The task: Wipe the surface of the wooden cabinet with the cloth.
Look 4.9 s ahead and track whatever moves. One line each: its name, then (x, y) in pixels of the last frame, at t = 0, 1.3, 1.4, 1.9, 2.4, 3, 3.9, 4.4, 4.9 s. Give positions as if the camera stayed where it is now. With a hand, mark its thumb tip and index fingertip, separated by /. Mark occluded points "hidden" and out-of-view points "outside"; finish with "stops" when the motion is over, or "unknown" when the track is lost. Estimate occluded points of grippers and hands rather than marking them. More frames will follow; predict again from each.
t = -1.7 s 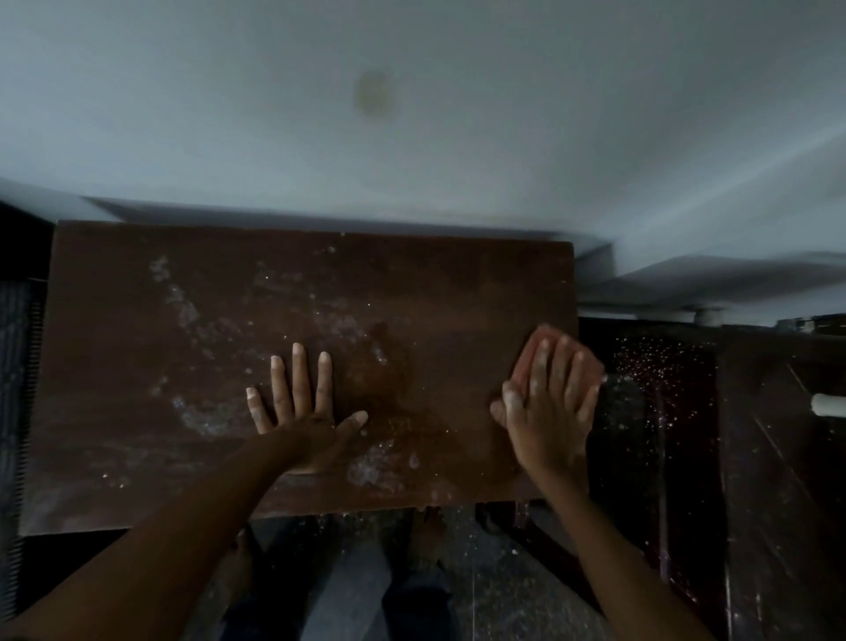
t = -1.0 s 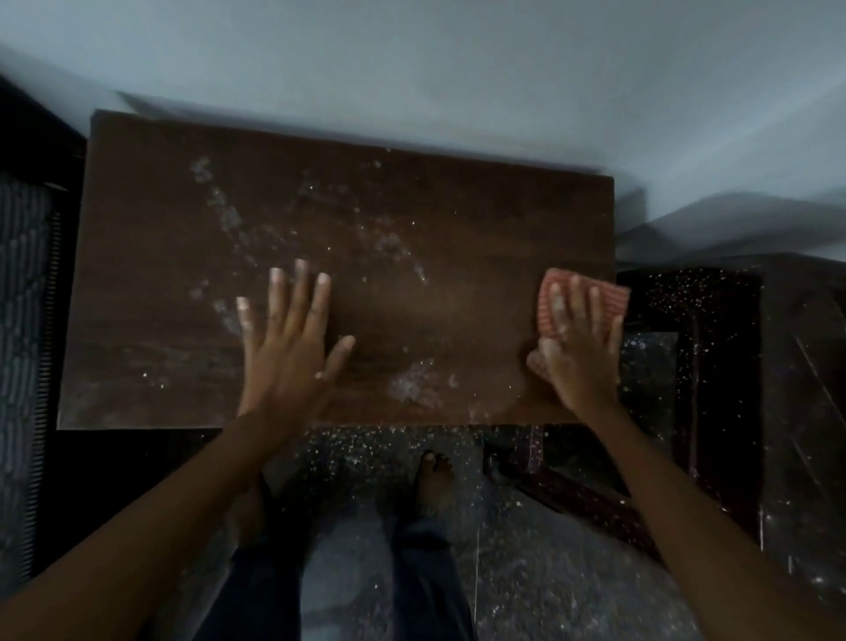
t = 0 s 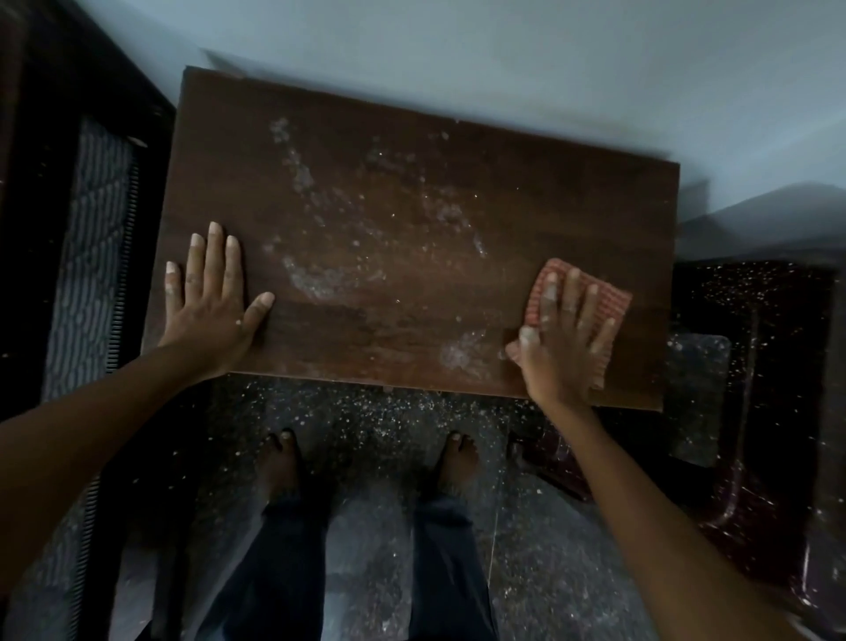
red checkered cloth: (572, 315) (549, 358) (562, 331) (445, 321) (553, 238) (512, 291) (490, 282) (389, 153) (452, 210)
right hand: (531, 325)/(560, 275) (500, 403)/(512, 336) (513, 356)/(542, 298) (405, 357)/(412, 296) (503, 246)/(539, 203) (473, 326)/(482, 268) (450, 326)/(460, 259) (343, 184)/(354, 123) (413, 244)/(426, 187)

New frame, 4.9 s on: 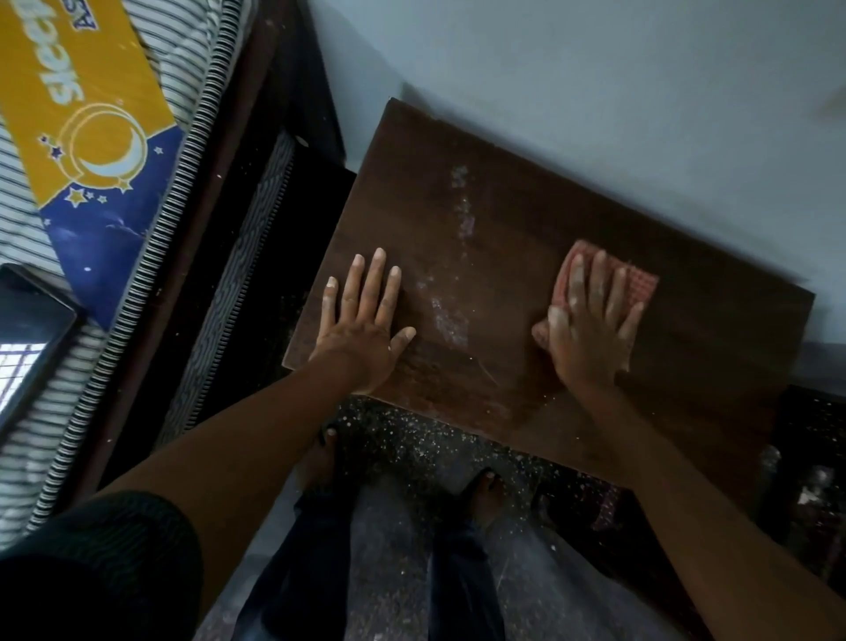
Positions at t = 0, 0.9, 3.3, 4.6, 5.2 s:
red checkered cloth: (600, 292) (554, 277) (704, 465) (464, 377) (351, 328)
left hand: (413, 320)/(391, 261) (301, 293)/(306, 274) (292, 292)/(296, 295) (299, 294)/(308, 295) (232, 339)/(273, 335)
right hand: (550, 312)/(577, 262) (506, 286)/(535, 242) (630, 441)/(661, 431) (411, 377)/(454, 333) (283, 343)/(320, 286)

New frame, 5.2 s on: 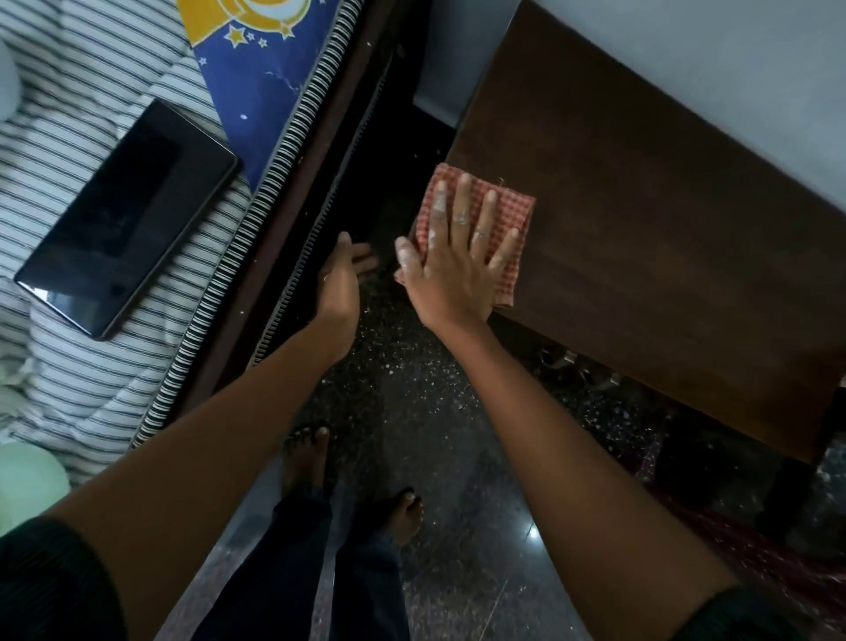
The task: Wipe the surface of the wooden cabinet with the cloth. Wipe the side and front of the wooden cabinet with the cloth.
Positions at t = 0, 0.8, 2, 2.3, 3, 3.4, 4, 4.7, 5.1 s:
red checkered cloth: (473, 230) (555, 310) (498, 203) (616, 301) (808, 409) (806, 436) (769, 493) (641, 442) (733, 475)
left hand: (344, 235)/(373, 243) (344, 273)/(370, 275) (395, 201)/(394, 192) (414, 205)/(390, 200) (489, 228)/(484, 189) (488, 237)/(485, 189) (476, 216)/(476, 192) (481, 231)/(481, 204) (523, 299)/(536, 270)
right hand: (400, 242)/(445, 184) (507, 358)/(515, 279) (439, 222)/(455, 164) (561, 307)/(588, 259) (769, 382)/(805, 357) (802, 408)/(825, 382) (823, 513)/outside (667, 451)/(661, 417) (776, 503)/(797, 485)

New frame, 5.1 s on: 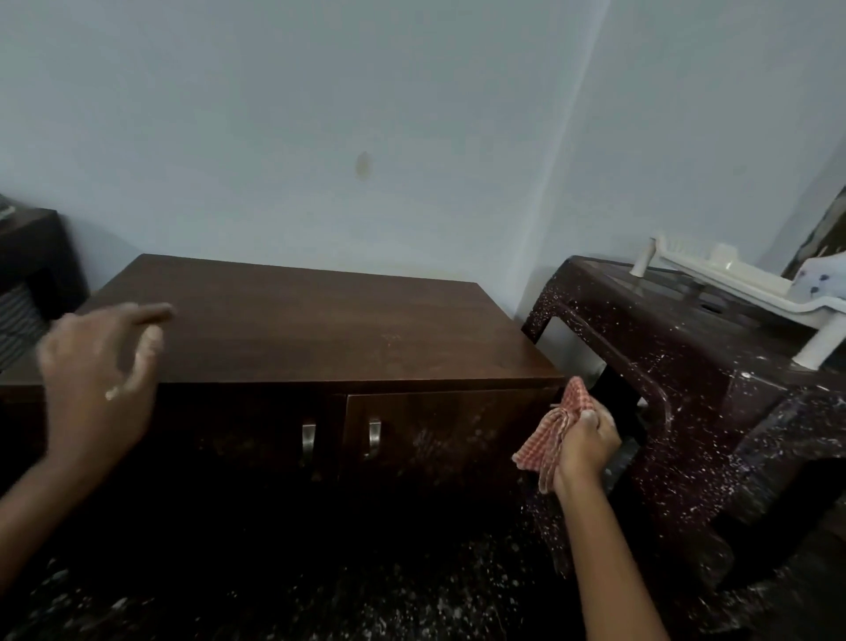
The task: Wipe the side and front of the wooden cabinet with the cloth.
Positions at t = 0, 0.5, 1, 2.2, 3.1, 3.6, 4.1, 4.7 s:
red checkered cloth: (553, 434) (516, 427) (428, 433) (258, 434) outside (233, 324) (60, 335) (311, 336)
left hand: (147, 325)/(163, 312) (284, 536)/(296, 515) (260, 501)/(269, 481) (222, 510)/(229, 484) (6, 589)/(9, 565) outside/(26, 518) outside outside
right hand: (586, 416)/(579, 394) (541, 402)/(543, 385) (444, 406)/(456, 388) (257, 416)/(272, 400) outside (176, 315)/(199, 315) outside (317, 338)/(298, 317)

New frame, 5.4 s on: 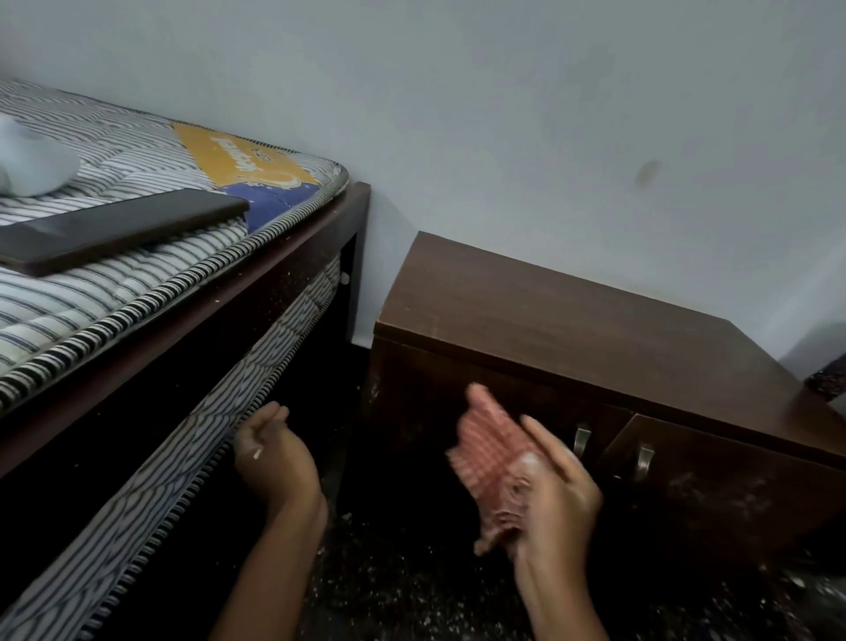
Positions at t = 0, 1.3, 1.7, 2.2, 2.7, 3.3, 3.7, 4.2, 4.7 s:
red checkered cloth: (494, 465) (419, 376) (471, 399) (446, 462) (419, 479) (409, 492) (431, 489) (411, 514) (394, 455)
left hand: (273, 422)/(276, 400) (311, 416)/(324, 403) (282, 431)/(293, 409) (321, 439)/(328, 415) (336, 437)/(342, 415) (336, 426)/(349, 407) (371, 435)/(383, 418) (378, 436)/(395, 422) (356, 425)/(372, 408)
right hand: (517, 454)/(531, 411) (398, 415)/(372, 376) (445, 438)/(422, 399) (436, 497)/(411, 466) (415, 516)/(401, 493) (397, 532)/(372, 502) (419, 525)/(393, 492) (397, 543)/(370, 519) (364, 489)/(345, 451)

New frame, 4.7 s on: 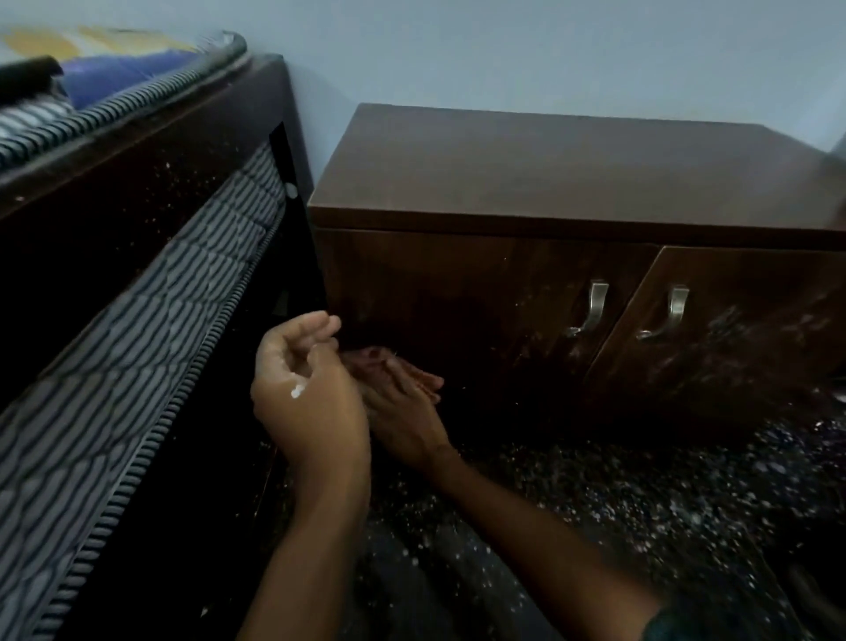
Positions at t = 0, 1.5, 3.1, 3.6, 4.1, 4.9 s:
red checkered cloth: (391, 370) (529, 328) hidden hidden (473, 451) (427, 511)
left hand: (314, 340)/(326, 314) (293, 349)/(287, 308) (196, 353)/(214, 300) (212, 341)/(226, 292) (187, 352)/(205, 313) (230, 352)/(249, 314)
right hand: (368, 411)/(336, 378) (474, 329)/(556, 313) unknown

